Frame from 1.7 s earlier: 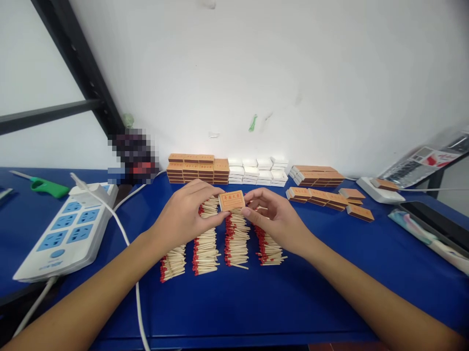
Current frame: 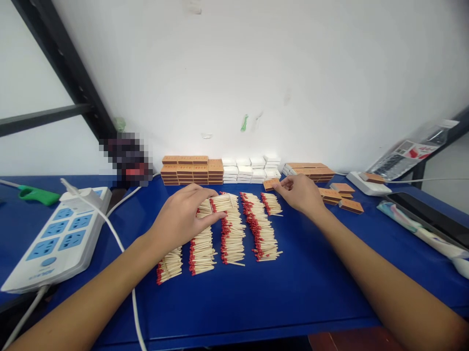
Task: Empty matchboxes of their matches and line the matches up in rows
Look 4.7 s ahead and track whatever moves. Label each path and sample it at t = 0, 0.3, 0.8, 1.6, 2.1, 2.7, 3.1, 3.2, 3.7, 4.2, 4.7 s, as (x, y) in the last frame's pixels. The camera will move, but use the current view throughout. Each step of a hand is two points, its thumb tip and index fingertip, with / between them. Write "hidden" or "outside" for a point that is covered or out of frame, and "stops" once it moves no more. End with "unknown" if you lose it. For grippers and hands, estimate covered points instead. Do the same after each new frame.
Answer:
white matchbox tray: (221, 204) (223, 204) (228, 210) (237, 212) (283, 212) (282, 217) (281, 217) (281, 215) (307, 213) (309, 215) (312, 216)
bunch of red-tipped matches: (221, 203) (222, 203) (227, 209) (230, 214) hidden hidden hidden hidden (277, 215) stops
left hand: (224, 213)/(218, 196) (223, 213)/(218, 197) (230, 221)/(225, 203) (243, 230)/(234, 195) (231, 212)/(223, 185) (230, 213)/(223, 188) (230, 212)/(222, 191) (230, 213)/(223, 192) (230, 213)/(224, 194) stops
right hand: (275, 184)/(280, 190) (276, 184)/(281, 190) (289, 180)/(289, 183) (240, 224)/(224, 217) (281, 217)/(282, 219) (280, 212)/(277, 210) (283, 227)/(281, 216) (282, 224)/(281, 215) (297, 223)/(299, 211) (280, 221)/(289, 220) (283, 212)/(289, 210)

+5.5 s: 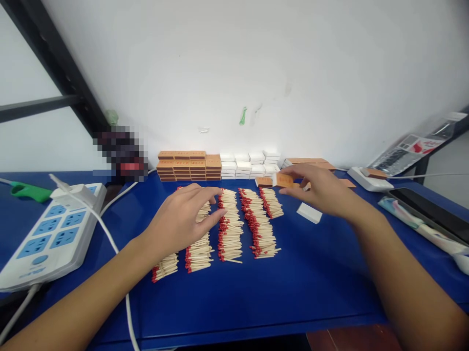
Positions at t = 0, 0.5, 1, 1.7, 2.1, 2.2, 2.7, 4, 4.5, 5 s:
orange matchbox sleeve: (284, 180) (238, 210) (232, 201) (244, 203) (244, 203) (242, 204) (265, 177) stops
white matchbox tray: hidden hidden hidden (225, 208) (224, 207) (222, 208) (225, 208) (278, 201) (283, 217) (280, 215)
left hand: (224, 212)/(223, 193) (232, 222)/(232, 204) (225, 213)/(227, 195) (234, 222)/(229, 199) (231, 220)/(227, 199) (231, 220)/(227, 201) (229, 220)/(224, 201) (235, 218)/(228, 186) (233, 216)/(226, 190) (232, 218)/(227, 190)
right hand: (278, 190)/(277, 180) (242, 220)/(234, 201) (244, 208)/(245, 204) (251, 196)/(255, 209) (252, 200)/(260, 210) (248, 204)/(258, 214) (267, 173)/(282, 185) (275, 207)/(269, 206) (282, 223)/(281, 219) (283, 225)/(278, 210)

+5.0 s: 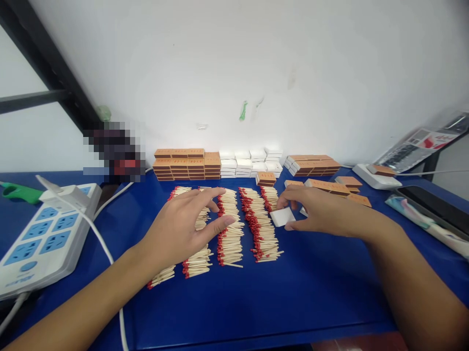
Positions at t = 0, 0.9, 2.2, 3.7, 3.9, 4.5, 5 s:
white matchbox tray: (282, 216) (300, 240) hidden (328, 189) (334, 201) hidden hidden
single red-tipped match: hidden hidden (298, 241) (298, 241) (298, 241) (298, 242) (285, 230)
left hand: (232, 221)/(226, 191) (234, 222)/(228, 193) (231, 223)/(230, 204) (230, 222)/(227, 211) (230, 223)/(226, 214) (229, 223)/(225, 220) (229, 222)/(225, 221)
right hand: (286, 226)/(280, 211) (310, 253)/(301, 242) unknown

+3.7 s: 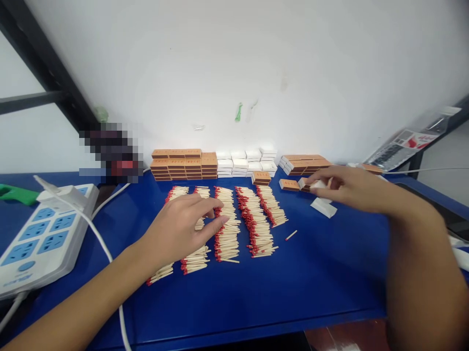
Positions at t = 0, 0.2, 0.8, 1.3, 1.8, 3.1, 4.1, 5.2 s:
white matchbox tray: (319, 186) (325, 198) hidden hidden hidden (319, 202) stops
orange matchbox sleeve: (289, 184) (289, 184) (289, 184) (289, 184) (289, 184) (243, 214) (228, 209) (282, 170)
single red-tipped match: (291, 235) (291, 235) (291, 236) (278, 225) hidden hidden hidden hidden
left hand: (226, 219)/(223, 209) (226, 219)/(223, 212) (226, 220)/(222, 218) (226, 219)/(222, 218) (225, 219)/(221, 218) (232, 231)/(231, 201) (228, 221)/(225, 203) (229, 223)/(217, 201)
right hand: (310, 191)/(310, 188) (327, 200)/(342, 200) (294, 237)/(294, 227) (275, 229)/(290, 226) (272, 223)/(289, 220) (249, 227)/(239, 206) (240, 222)/(244, 214) (285, 168)/(290, 178)

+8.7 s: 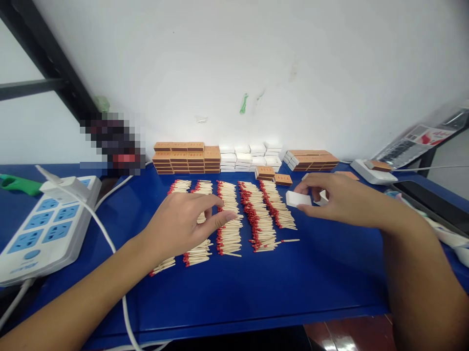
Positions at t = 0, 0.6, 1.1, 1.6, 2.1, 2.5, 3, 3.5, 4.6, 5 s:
single red-tipped match: (290, 241) (289, 244) (283, 229) (285, 231) (285, 230) (284, 230) (283, 230) (284, 229) hidden hidden
right hand: (299, 209)/(298, 200) (290, 245)/(304, 240) (288, 230)/(295, 230) (289, 232)/(292, 231) (286, 236)/(291, 234) (293, 236)/(296, 240) (289, 236)/(294, 235) (280, 230)/(292, 228) (286, 234)/(301, 229) (304, 188)/(313, 189)

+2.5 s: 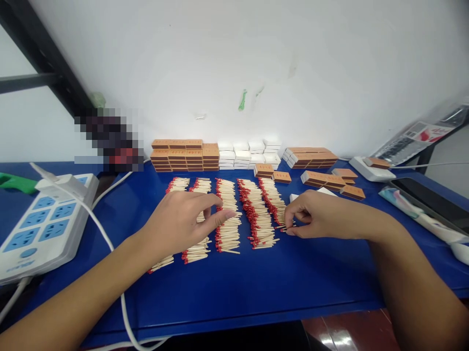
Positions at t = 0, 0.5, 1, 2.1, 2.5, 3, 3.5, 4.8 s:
white matchbox tray: (327, 191) (327, 191) (327, 191) (327, 191) (327, 191) (327, 191) (324, 195) (310, 202)
white matchbox tray: (294, 198) (294, 198) (294, 198) (294, 198) (294, 198) (305, 203) stops
right hand: (292, 233)/(294, 237) (287, 233)/(292, 233) (278, 227)/(291, 225) (285, 232)/(300, 226) (303, 186)/(312, 186) (304, 210)/(305, 201) (316, 200)/(334, 194) (303, 210)/(310, 199)

